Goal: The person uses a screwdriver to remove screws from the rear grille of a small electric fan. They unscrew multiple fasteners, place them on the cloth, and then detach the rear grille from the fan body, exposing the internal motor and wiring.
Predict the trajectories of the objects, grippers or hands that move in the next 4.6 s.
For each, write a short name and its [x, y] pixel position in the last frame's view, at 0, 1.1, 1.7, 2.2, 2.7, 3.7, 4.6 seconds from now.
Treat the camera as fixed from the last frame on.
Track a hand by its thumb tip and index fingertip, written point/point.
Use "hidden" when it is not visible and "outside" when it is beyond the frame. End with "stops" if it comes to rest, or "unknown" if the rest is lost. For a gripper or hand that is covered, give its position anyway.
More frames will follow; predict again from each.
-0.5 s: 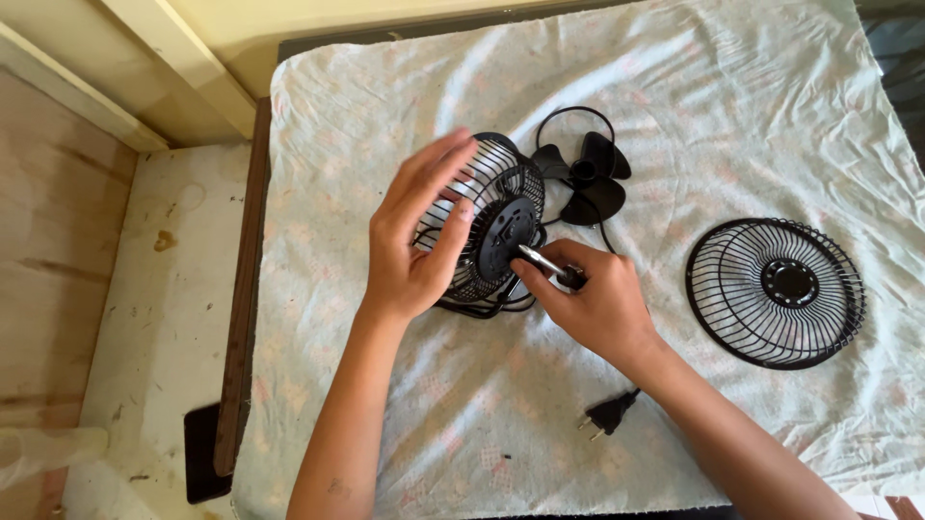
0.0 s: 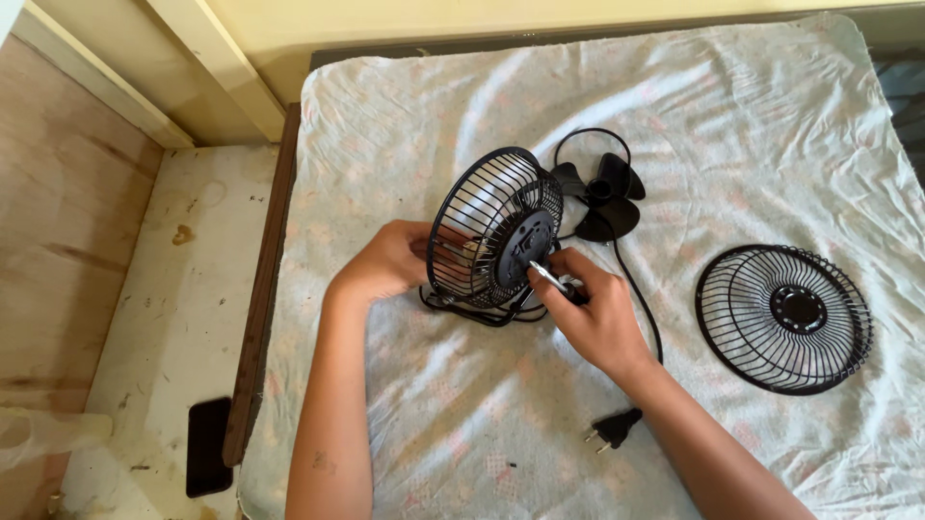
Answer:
black wire fan grille with stand: [491, 234] [502, 235] [502, 235] [503, 237] [501, 236] [503, 240] [507, 244]
screwdriver with black handle: [556, 282] [576, 286] [595, 289] [619, 285] [625, 270] [627, 250] [584, 280]
round black motor cover: [525, 248] [541, 251] [562, 251] [602, 240] [609, 239] [587, 243] [590, 246]
metal fan motor with wiring: [484, 251] [492, 256] [495, 253] [510, 254] [516, 253] [527, 251] [533, 255]
left hand: [457, 267]/[464, 240] [488, 279]/[485, 246] [475, 270]/[474, 245] [494, 263]/[499, 237] [500, 252]/[488, 227] [512, 257]/[487, 235] [513, 265]/[497, 237]
right hand: [538, 279]/[548, 268] [555, 279]/[562, 284] [572, 282]/[569, 285] [597, 272]/[580, 284] [605, 264]/[580, 255] [598, 262]/[599, 250] [545, 281]/[553, 264]

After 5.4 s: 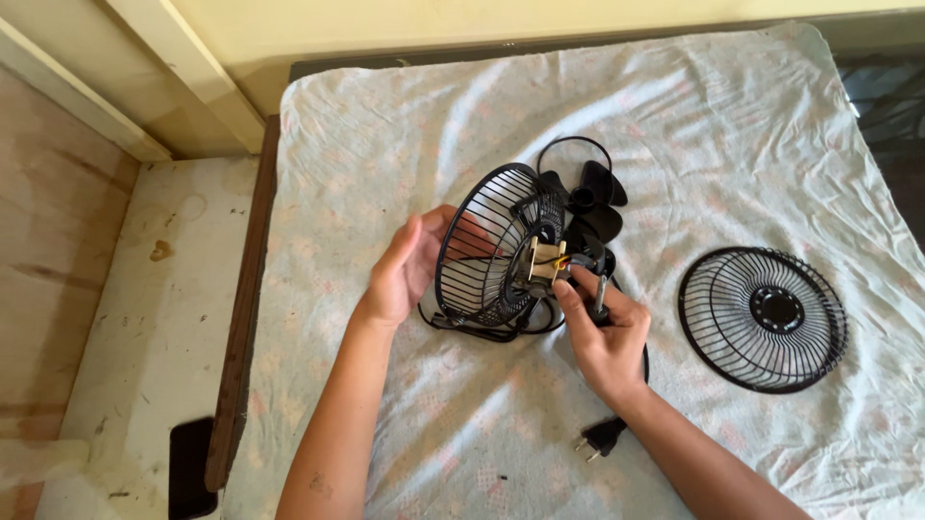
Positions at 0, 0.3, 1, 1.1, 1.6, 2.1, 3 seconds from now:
black wire fan grille with stand: [497, 248] [497, 249] [472, 232] [469, 229] [475, 232] [468, 238] [448, 240]
screwdriver with black handle: [600, 299] [643, 292] [766, 232] [748, 229] [701, 223] [723, 222] [652, 238]
round black motor cover: [593, 264] [627, 250] [691, 222] [680, 225] [668, 224] [667, 228] [663, 215]
metal fan motor with wiring: [543, 264] [587, 248] [709, 191] [695, 193] [651, 209] [663, 204] [623, 205]
left hand: [416, 228]/[476, 233] [445, 264]/[479, 242] [408, 204]/[428, 249] [399, 199]/[421, 248] [421, 210]/[435, 254] [384, 194]/[411, 239] [384, 192]/[401, 240]
right hand: [562, 287]/[568, 272] [604, 273]/[606, 255] [722, 213]/[709, 202] [709, 215]/[700, 202] [666, 224]/[673, 216] [680, 218]/[679, 211] [640, 227]/[651, 214]

